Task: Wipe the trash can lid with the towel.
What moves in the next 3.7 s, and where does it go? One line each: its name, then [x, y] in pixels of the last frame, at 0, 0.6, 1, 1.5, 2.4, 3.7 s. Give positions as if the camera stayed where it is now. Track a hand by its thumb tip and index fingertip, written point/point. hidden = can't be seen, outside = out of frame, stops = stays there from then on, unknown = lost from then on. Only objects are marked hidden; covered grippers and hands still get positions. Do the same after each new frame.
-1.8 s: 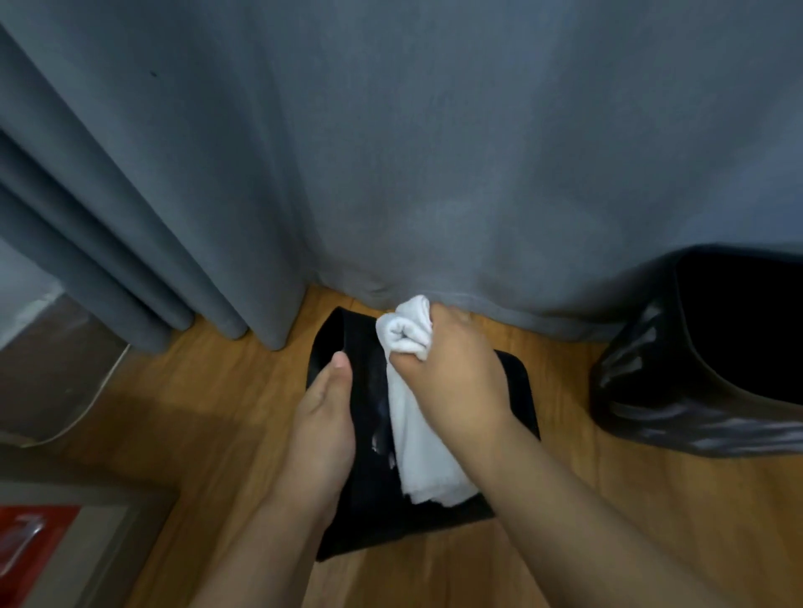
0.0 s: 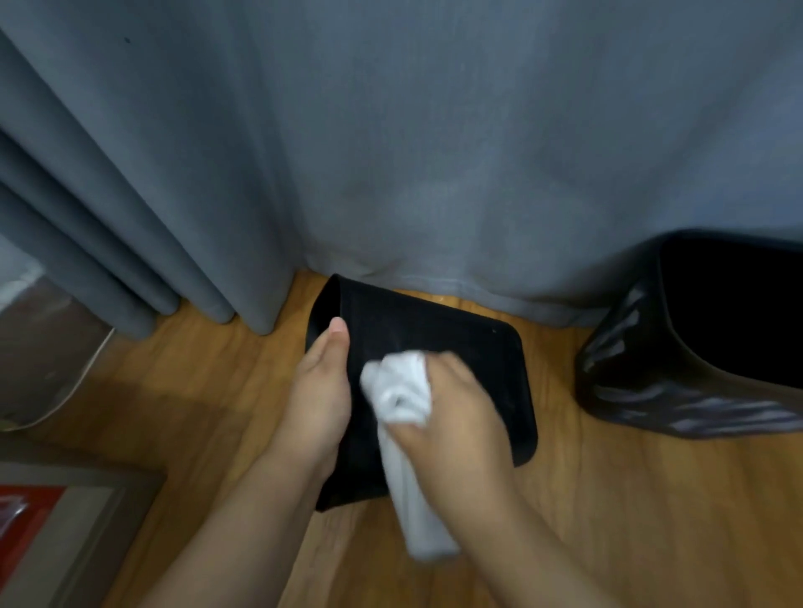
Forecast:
white towel: [401, 439] [403, 471] [468, 428] [396, 418] [514, 450] [439, 391]
left hand: [341, 314]/[373, 323] [356, 328]/[406, 360] [351, 322]/[389, 339] [352, 337]/[394, 366] [357, 324]/[397, 343] [348, 321]/[374, 335]
right hand: [385, 399]/[395, 373] [384, 422]/[397, 448] [449, 397]/[459, 376] [370, 379]/[387, 343] [495, 406]/[508, 399] [427, 352]/[433, 351]

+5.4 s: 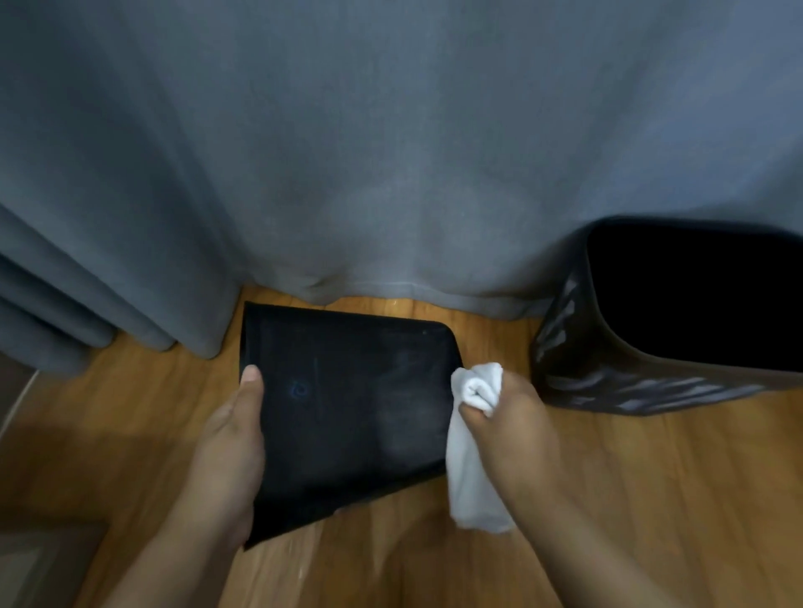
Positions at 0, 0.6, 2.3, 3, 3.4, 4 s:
small black trash can: [346, 407] [351, 401] [359, 394] [367, 404] [375, 414] [377, 414]
white towel: [472, 441] [469, 448] [476, 450] [435, 377] [433, 401] [458, 257]
left hand: [258, 358]/[297, 375] [266, 347]/[302, 365] [273, 356]/[318, 374] [293, 367]/[336, 389] [298, 375]/[339, 394] [300, 374]/[343, 393]
right hand: [460, 394]/[469, 385] [458, 411]/[467, 397] [460, 425]/[477, 404] [386, 346]/[432, 299] [390, 362]/[409, 334] [459, 228]/[497, 257]

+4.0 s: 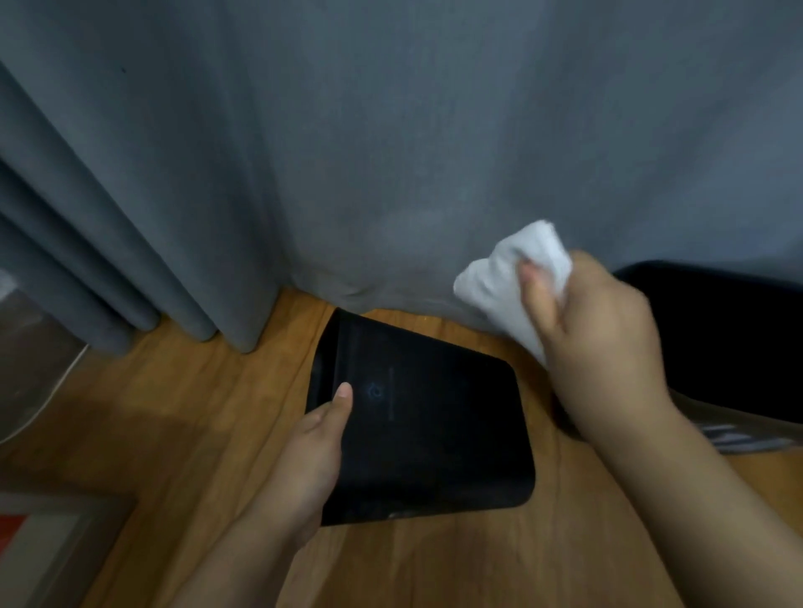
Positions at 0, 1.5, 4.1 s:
small black trash can: [417, 424] [421, 440] [399, 404]
white towel: [517, 286] [371, 339] [372, 419]
left hand: [350, 377]/[384, 400] [340, 384]/[374, 388] [325, 378]/[355, 393]
right hand: [523, 261]/[552, 289] [342, 331]/[385, 268] [360, 441]/[397, 365]

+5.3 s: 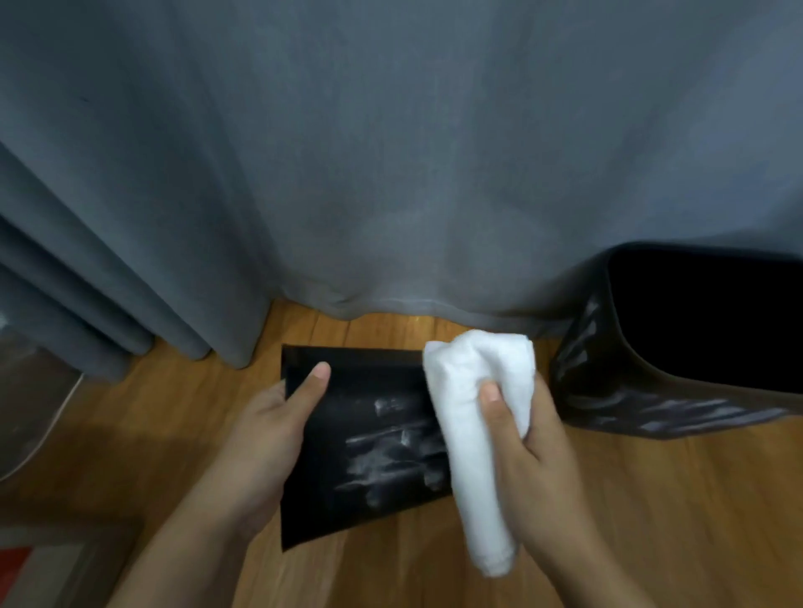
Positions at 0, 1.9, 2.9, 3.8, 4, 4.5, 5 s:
small black trash can: [391, 432] [413, 427] [419, 430] [426, 425] [415, 430] [418, 420] [417, 412]
white towel: [477, 429] [332, 439] [427, 401] [369, 446] [486, 404] [341, 458] [424, 420]
left hand: [331, 367]/[356, 382] [319, 398]/[349, 390] [323, 369]/[387, 384] [323, 359]/[377, 388] [307, 367]/[359, 381] [310, 358]/[353, 373] [320, 390]/[363, 384]
right hand: [491, 384]/[480, 361] [329, 452]/[344, 374] [413, 387]/[422, 352] [367, 449]/[368, 379] [484, 385]/[494, 346] [338, 468]/[341, 402] [426, 411]/[428, 359]

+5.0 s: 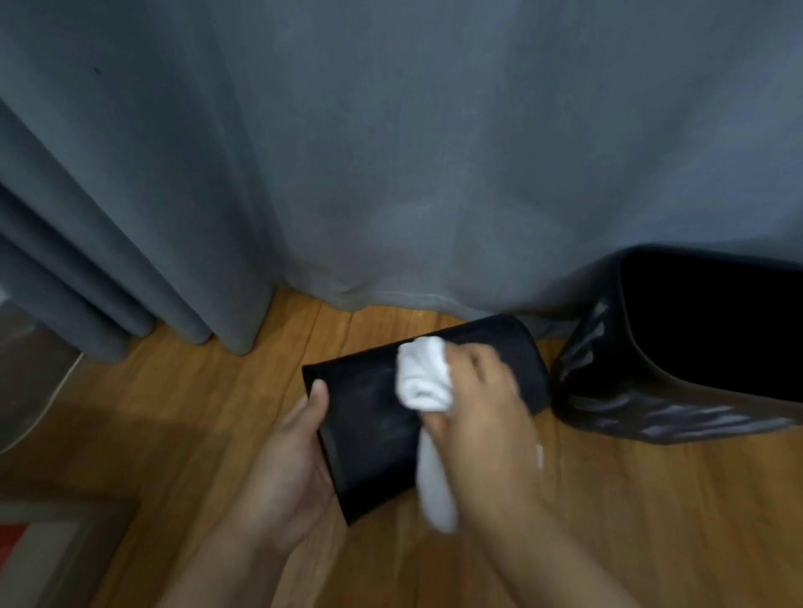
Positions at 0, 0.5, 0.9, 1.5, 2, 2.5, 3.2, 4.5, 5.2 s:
small black trash can: [422, 405] [419, 401] [416, 401] [411, 402] [414, 401] [409, 403] [409, 398] [405, 391] [402, 393]
white towel: [428, 414] [344, 451] [475, 398] [493, 396] [508, 399] [496, 407] [503, 407] [350, 464] [362, 404]
left hand: [325, 378]/[368, 375] [315, 372]/[355, 383] [312, 362]/[359, 371] [308, 357]/[353, 371] [306, 355]/[344, 364] [299, 355]/[336, 364] [305, 348]/[345, 363] [296, 370]/[350, 396] [296, 378]/[336, 378]
right hand: [430, 405]/[435, 353] [342, 450]/[340, 394] [462, 407]/[481, 350] [481, 397]/[501, 348] [498, 388]/[509, 346] [485, 403]/[494, 357] [491, 405]/[502, 358] [351, 487]/[342, 418] [361, 360]/[369, 329]

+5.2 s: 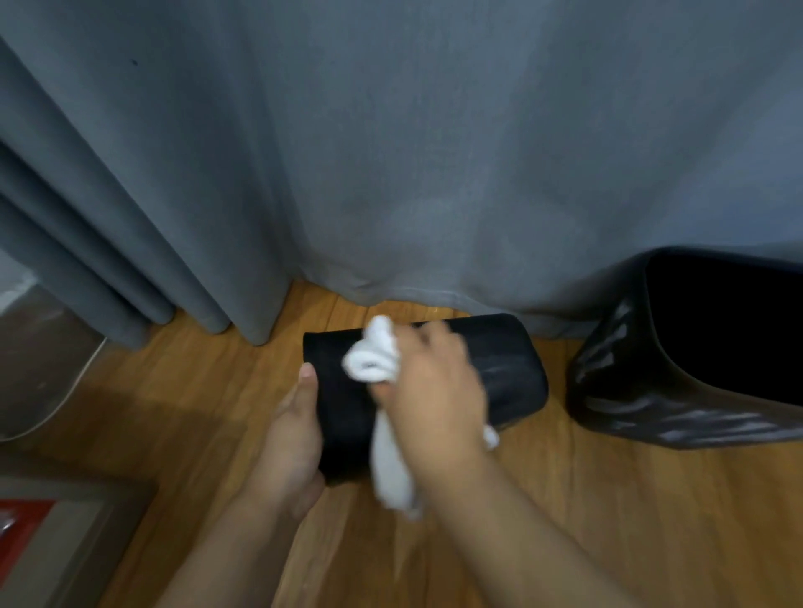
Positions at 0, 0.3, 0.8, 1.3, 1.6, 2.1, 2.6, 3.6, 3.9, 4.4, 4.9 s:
white towel: [383, 399] [470, 397] [542, 393] [498, 420] [489, 387] [483, 384] [431, 375] [374, 373] [390, 384] [524, 353] [375, 394]
left hand: [317, 371]/[355, 372] [314, 363]/[351, 359] [312, 359]/[344, 357] [309, 358]/[343, 357] [315, 355]/[347, 352] [317, 355]/[349, 352] [317, 356]/[351, 355] [328, 383]/[360, 395] [314, 371]/[351, 374] [305, 355]/[346, 359] [318, 371]/[347, 373]
right hand: [382, 355]/[390, 325] [465, 371]/[479, 344] [531, 377]/[554, 343] [482, 407]/[495, 362] [450, 361]/[502, 321] [512, 319]/[510, 325] [393, 364]/[419, 330] [317, 382]/[333, 317] [352, 379]/[354, 342] [521, 321]/[526, 303] [341, 362]/[340, 347]

